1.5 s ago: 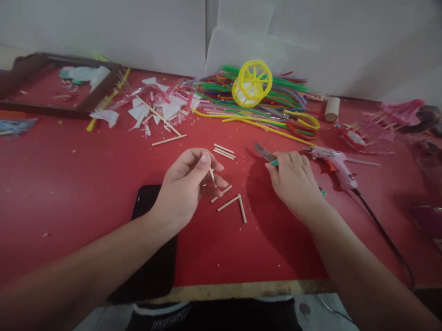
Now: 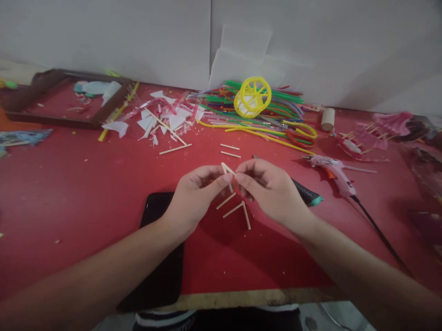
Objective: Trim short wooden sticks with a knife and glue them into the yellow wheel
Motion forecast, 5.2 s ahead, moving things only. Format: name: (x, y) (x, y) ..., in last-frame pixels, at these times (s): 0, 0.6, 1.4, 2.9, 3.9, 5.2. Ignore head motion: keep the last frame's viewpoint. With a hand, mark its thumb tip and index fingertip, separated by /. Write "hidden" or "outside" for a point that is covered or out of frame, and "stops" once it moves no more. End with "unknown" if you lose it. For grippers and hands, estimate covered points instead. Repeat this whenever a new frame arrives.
short wooden stick: (228, 180) (237, 194) (243, 202) (244, 203) (243, 203) (238, 212)
short wooden stick: (231, 171) (242, 193) (246, 202) (247, 203) (246, 203) (233, 185)
left hand: (232, 177)/(229, 177) (244, 191)/(241, 192) (253, 208)/(243, 200) (252, 208)/(244, 200) (253, 207)/(244, 202) (241, 186)/(238, 183)
right hand: (235, 172)/(237, 176) (240, 224)/(238, 176) (242, 228)/(243, 186) (242, 230)/(245, 188) (242, 230)/(244, 189) (256, 185)/(269, 164)

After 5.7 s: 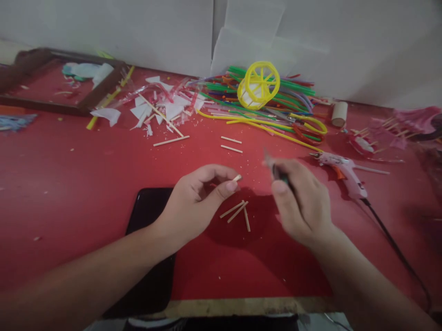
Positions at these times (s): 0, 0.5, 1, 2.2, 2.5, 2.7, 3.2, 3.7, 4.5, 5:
utility knife with black and teal handle: (283, 179) (263, 200) (265, 200) (263, 203) (265, 207) (265, 205) (266, 197) (263, 204) (283, 193) (285, 212)
short wooden stick: (233, 182) (239, 188) (240, 188) (240, 190) (241, 194) (239, 194) (239, 192) (239, 191) (230, 177) (248, 194)
left hand: (238, 184)/(237, 182) (231, 194)/(242, 189) (232, 196)/(244, 192) (237, 202)/(244, 195) (236, 200)/(244, 205) (235, 198)/(245, 208) (229, 190)/(242, 194) (230, 197)/(244, 195) (232, 171)/(227, 171) (245, 194)/(245, 193)
right hand: (271, 183)/(265, 169) (249, 205)/(251, 198) (250, 205)/(252, 198) (249, 208)/(248, 200) (250, 212)/(250, 204) (249, 209)/(251, 204) (253, 202)/(252, 196) (248, 210)/(247, 201) (250, 202)/(261, 187) (257, 198)/(258, 197)

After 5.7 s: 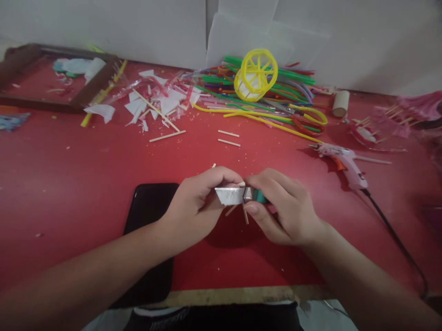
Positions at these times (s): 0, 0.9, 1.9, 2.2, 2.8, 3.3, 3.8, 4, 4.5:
utility knife with black and teal handle: (258, 196) (259, 195) (287, 180) (258, 199) (262, 198) (261, 198) (263, 202) (269, 191) (261, 196)
short wooden stick: (239, 185) (240, 185) (237, 187) (237, 185) (238, 187) (239, 187) (239, 191) (243, 203) (236, 185)
left hand: (239, 199)/(242, 192) (234, 197)/(243, 191) (234, 188)/(238, 187) (234, 194)/(240, 187) (235, 193)/(240, 191) (234, 193)/(240, 191) (230, 194)/(240, 194) (232, 200)/(246, 211) (229, 187)/(235, 188)
right hand: (244, 207)/(244, 190) (248, 202)/(245, 187) (276, 181)/(266, 175) (245, 207)/(245, 194) (247, 206)/(247, 191) (245, 205)/(245, 190) (247, 210)/(244, 196) (261, 189)/(258, 185) (246, 204)/(245, 192)

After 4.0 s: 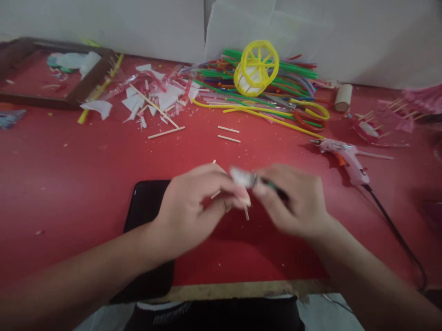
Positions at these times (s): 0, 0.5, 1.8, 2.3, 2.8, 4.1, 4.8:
utility knife with black and teal handle: (269, 187) (261, 191) (294, 160) (276, 180) (266, 193) hidden hidden
short wooden stick: (242, 199) (236, 181) (239, 201) (234, 181) (217, 171) (218, 165) (223, 164)
short wooden stick: (229, 139) (229, 139) (229, 139) (229, 139) (229, 139) (228, 142) (236, 153)
left hand: (232, 196)/(246, 207) (228, 183)/(235, 184) (230, 187)/(237, 196) (233, 182)/(236, 185) (221, 160)/(222, 160) (221, 160)/(216, 153) (230, 163)/(224, 162)
right hand: (261, 185)/(257, 181) (246, 200)/(245, 188) (271, 166)/(268, 171) (250, 189)/(255, 172) (245, 187)/(248, 177) (236, 136)/(229, 135) (236, 158)/(238, 149)

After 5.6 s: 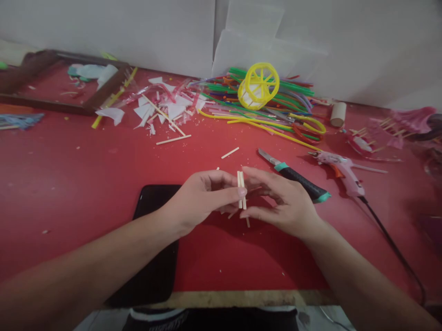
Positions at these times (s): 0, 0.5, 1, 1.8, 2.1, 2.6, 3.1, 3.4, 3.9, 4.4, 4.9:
utility knife with black and teal handle: (294, 177) (294, 177) (294, 177) (294, 177) (294, 177) (294, 177) (294, 177) (294, 177) (294, 177) (284, 174) (279, 186)
short wooden stick: (240, 189) (243, 192) (245, 193) (244, 194) (245, 195) (244, 194) (244, 194) (236, 175) (236, 186) (236, 199) (236, 199)
short wooden stick: (243, 190) (247, 193) (248, 193) (247, 194) (247, 195) (248, 194) (247, 195) (266, 177) (247, 192) (236, 177) (239, 181)
left hand: (250, 193)/(242, 195) (251, 196)/(245, 199) (254, 200)/(246, 199) (253, 202)/(246, 201) (253, 207)/(245, 201) (253, 206)/(245, 202) (253, 205)/(245, 202) (238, 185)/(237, 183) (248, 190)/(246, 188) (245, 184)/(239, 182) (244, 185)/(243, 185)
right hand: (241, 215)/(238, 172) (244, 218)/(244, 174) (245, 218)/(245, 175) (245, 217)/(246, 176) (244, 218)/(247, 175) (244, 218)/(246, 176) (244, 218)/(246, 177) (254, 203)/(268, 160) (243, 213)/(244, 175) (274, 174)/(281, 170) (267, 189)/(264, 177)

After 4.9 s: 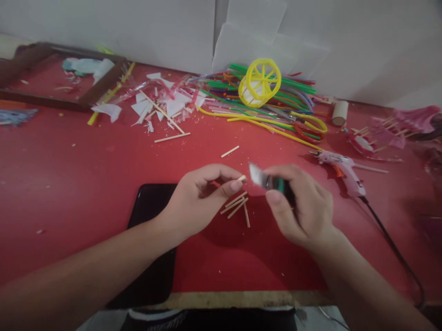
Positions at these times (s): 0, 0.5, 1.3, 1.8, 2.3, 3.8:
utility knife with black and teal handle: (280, 187) (265, 197) (267, 199) stops
short wooden stick: (239, 181) (243, 186) (246, 187) (245, 187) (246, 187) hidden
left hand: (244, 185)/(243, 184) (242, 195)/(246, 193) (242, 197)/(248, 194) (242, 197)/(248, 194) (242, 198)/(247, 194) (240, 194)/(242, 196)
right hand: (268, 189)/(264, 177) (252, 203)/(254, 196) (253, 205)/(255, 198) (255, 204)/(255, 198) (254, 204)/(255, 197) (253, 200)/(255, 198)

